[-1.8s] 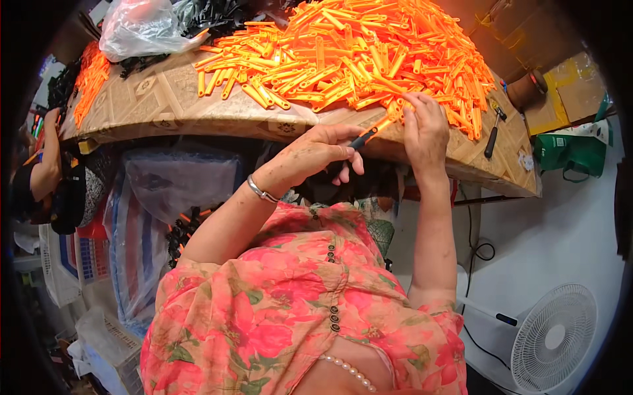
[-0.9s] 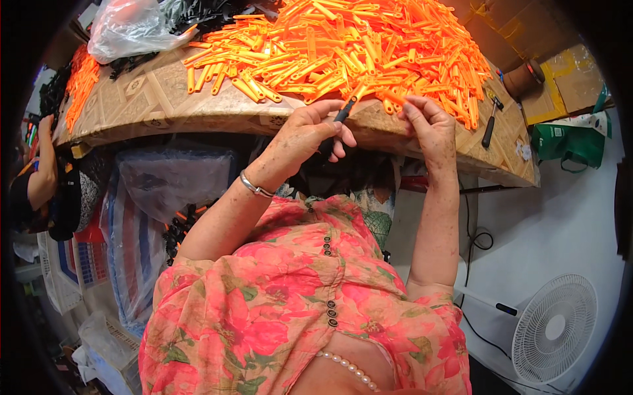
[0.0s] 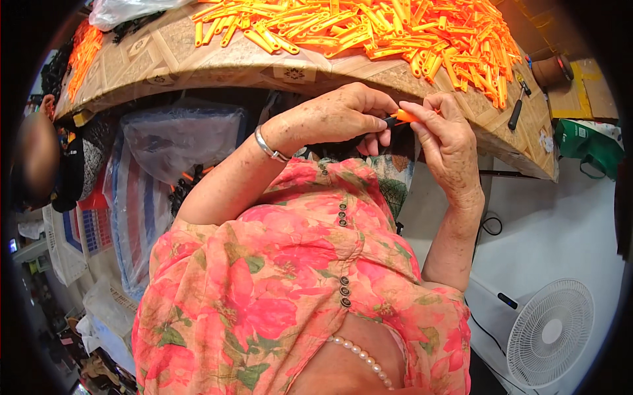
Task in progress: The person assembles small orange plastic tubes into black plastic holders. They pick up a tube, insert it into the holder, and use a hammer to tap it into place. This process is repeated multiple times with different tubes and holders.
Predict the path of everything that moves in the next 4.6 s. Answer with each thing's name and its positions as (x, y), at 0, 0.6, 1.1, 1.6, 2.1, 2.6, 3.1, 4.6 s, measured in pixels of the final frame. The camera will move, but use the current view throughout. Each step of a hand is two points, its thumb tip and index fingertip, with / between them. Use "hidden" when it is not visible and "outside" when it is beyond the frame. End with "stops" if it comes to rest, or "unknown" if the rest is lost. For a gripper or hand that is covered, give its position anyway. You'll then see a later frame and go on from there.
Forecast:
black plastic pasta spoon: (381, 122) (384, 134) (378, 132) (378, 129) (374, 130) (369, 131) (363, 99) (389, 111)
orange plastic handle sleeve: (408, 117) (404, 130) (400, 133) (399, 134) (396, 132) (393, 133) (381, 87) (408, 114)
left hand: (387, 123)/(402, 121) (384, 136)/(394, 139) (384, 139)/(383, 143) (378, 134)/(382, 126) (382, 134)/(381, 127) (387, 126)/(385, 135) (371, 99)/(383, 103) (395, 122)/(387, 109)
right hand: (417, 122)/(407, 104) (410, 138)/(402, 118) (406, 141)/(397, 120) (395, 140)/(397, 130) (392, 135)/(396, 132) (395, 139)/(398, 126) (388, 93)/(387, 76) (410, 123)/(407, 106)

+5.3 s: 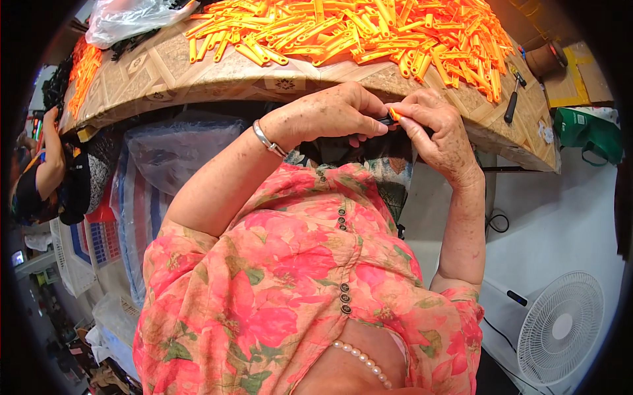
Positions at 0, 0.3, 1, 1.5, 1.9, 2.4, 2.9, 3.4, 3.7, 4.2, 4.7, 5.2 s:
black plastic pasta spoon: (382, 121) (378, 125) (372, 121) (359, 107) (345, 105) (349, 113) (343, 104) (343, 105) (337, 113) (341, 111) (343, 111) (345, 108)
orange plastic handle sleeve: (397, 116) (392, 119) (391, 120) (394, 99) (363, 70) (370, 71) (368, 71) (368, 72) (367, 74) (367, 72) (367, 67) (371, 59)
small black-handled hammer: (513, 99) (513, 99) (513, 99) (513, 99) (514, 90) (437, 97) (401, 107) (404, 103) (403, 103) (405, 105) (393, 107) (409, 106)
left hand: (384, 129)/(387, 129) (379, 134)/(386, 129) (383, 129)/(377, 118) (369, 112)/(366, 102) (358, 89)/(359, 97) (364, 86)/(366, 104) (366, 83)/(360, 100) (363, 84)/(361, 99) (353, 96)/(361, 98) (354, 90)/(361, 94) stops
right hand: (404, 119)/(395, 109) (399, 120)/(390, 108) (392, 121)/(396, 121) (412, 90)/(414, 72) (502, 99)/(512, 95) (447, 144)/(452, 112) (422, 149)/(422, 115) (418, 142)/(419, 111) (419, 144)/(417, 114) (419, 155)/(420, 121) (411, 149)/(409, 117) (419, 153)/(423, 121)

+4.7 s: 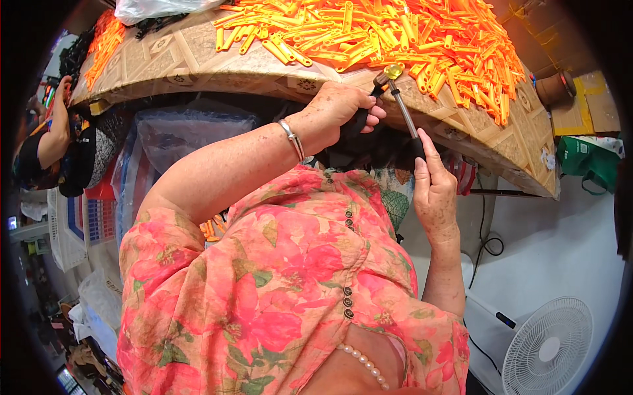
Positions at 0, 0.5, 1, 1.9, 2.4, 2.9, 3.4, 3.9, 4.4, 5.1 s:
black plastic pasta spoon: (359, 117) (362, 113) (351, 113) (347, 116) (142, 179) hidden hidden hidden hidden hidden
orange plastic handle sleeve: (387, 77) (392, 70) (392, 60) (377, 73) (120, 184) hidden hidden hidden hidden hidden
small black-handled hammer: (408, 118) (422, 119) (437, 125) (423, 113) (535, 133) (527, 129) stops
left hand: (375, 96)/(380, 101) (373, 95)/(379, 103) (363, 87)/(391, 88) (361, 95)/(364, 101) (131, 174)/(135, 168) (290, 77)/(292, 53) (403, 51)/(414, 41) (403, 52)/(412, 41) (408, 48)/(424, 31) outside
right hand: (420, 159)/(421, 129) (427, 164)/(434, 135) (435, 170)/(442, 143) (426, 158)/(435, 129) (529, 135)/(539, 132) (565, 328)/(493, 319) outside outside (460, 102)/(464, 78) (429, 78)/(430, 74)

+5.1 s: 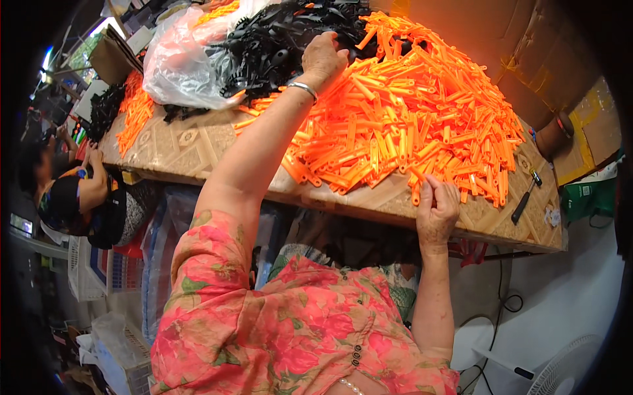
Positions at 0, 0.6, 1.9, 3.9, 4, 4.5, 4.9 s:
black plastic pasta spoon: hidden (347, 39) (428, 245) (373, 205) (373, 204) (370, 210) (374, 213)
orange plastic handle sleeve: (416, 192) (415, 192) (464, 217) (412, 246) (411, 245) (414, 249) (411, 256)
left hand: (344, 49)/(333, 34) (342, 28)/(339, 23) (411, 253)/(427, 256) (388, 222)/(395, 217) (387, 222)/(393, 217) (392, 241)/(398, 226) (392, 250)/(397, 234)
right hand: (427, 182)/(428, 178) (422, 187)/(424, 178) (468, 221)/(460, 211) (404, 241)/(412, 232) (402, 241)/(411, 232) (401, 241)/(407, 236) (397, 248)/(401, 242)

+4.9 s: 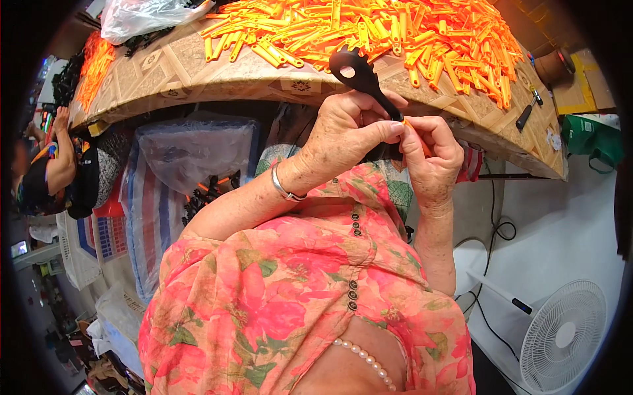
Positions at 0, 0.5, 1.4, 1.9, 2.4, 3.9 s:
small black-handled hammer: (528, 110) (528, 110) (528, 110) (528, 110) (528, 110) (410, 114)
black plastic pasta spoon: (370, 85) (376, 93) (388, 135) (378, 129) (362, 107) (358, 123)
orange plastic handle sleeve: (418, 138) (409, 138) (416, 152) (402, 138) (388, 90) (380, 78)
left hand: (397, 127)/(400, 110) (395, 137)/(398, 118) (381, 149)/(363, 132) (374, 139)/(361, 129) (376, 108)/(369, 121) (375, 96)/(379, 112)
right hand: (401, 128)/(405, 121) (399, 137)/(405, 139) (398, 145)/(409, 150) (387, 133)/(397, 137) (433, 104)/(442, 90) (431, 157)/(425, 124)

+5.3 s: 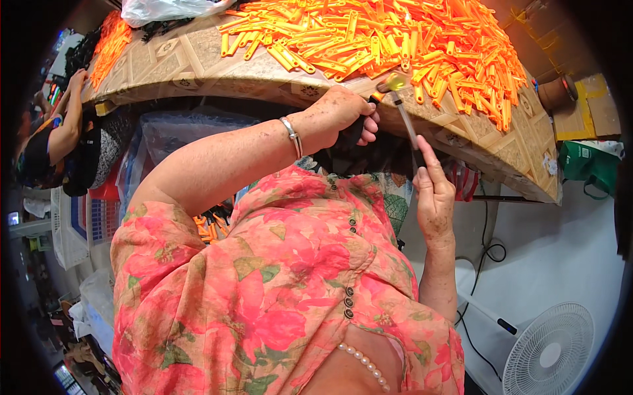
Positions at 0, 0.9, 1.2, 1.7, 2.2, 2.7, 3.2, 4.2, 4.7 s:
small black-handled hammer: (408, 125) (403, 125) (400, 124) (402, 123) (512, 156) (411, 129) (406, 121) (518, 139) (518, 144)
black plastic pasta spoon: (355, 126) (354, 128) (355, 127) (356, 124) (367, 138) (363, 128) (361, 126) (390, 126) (396, 117)
orange plastic handle sleeve: (385, 88) (384, 85) (384, 84) (384, 83) (410, 88) (384, 85) (382, 84) (439, 113) (442, 151)
left hand: (372, 105)/(377, 119) (372, 105)/(377, 119) (372, 105)/(377, 118) (372, 105)/(377, 119) (391, 113)/(395, 128) (373, 108)/(380, 118) (372, 106)/(379, 118) (409, 132)/(401, 126) (398, 128)/(413, 70)
right hand: (422, 171)/(420, 141) (418, 170)/(416, 141) (419, 169)/(417, 137) (417, 169)/(417, 135) (496, 180)/(510, 163) (420, 176)/(426, 146) (415, 171)/(415, 140) (497, 137)/(511, 131) (446, 143)/(429, 130)

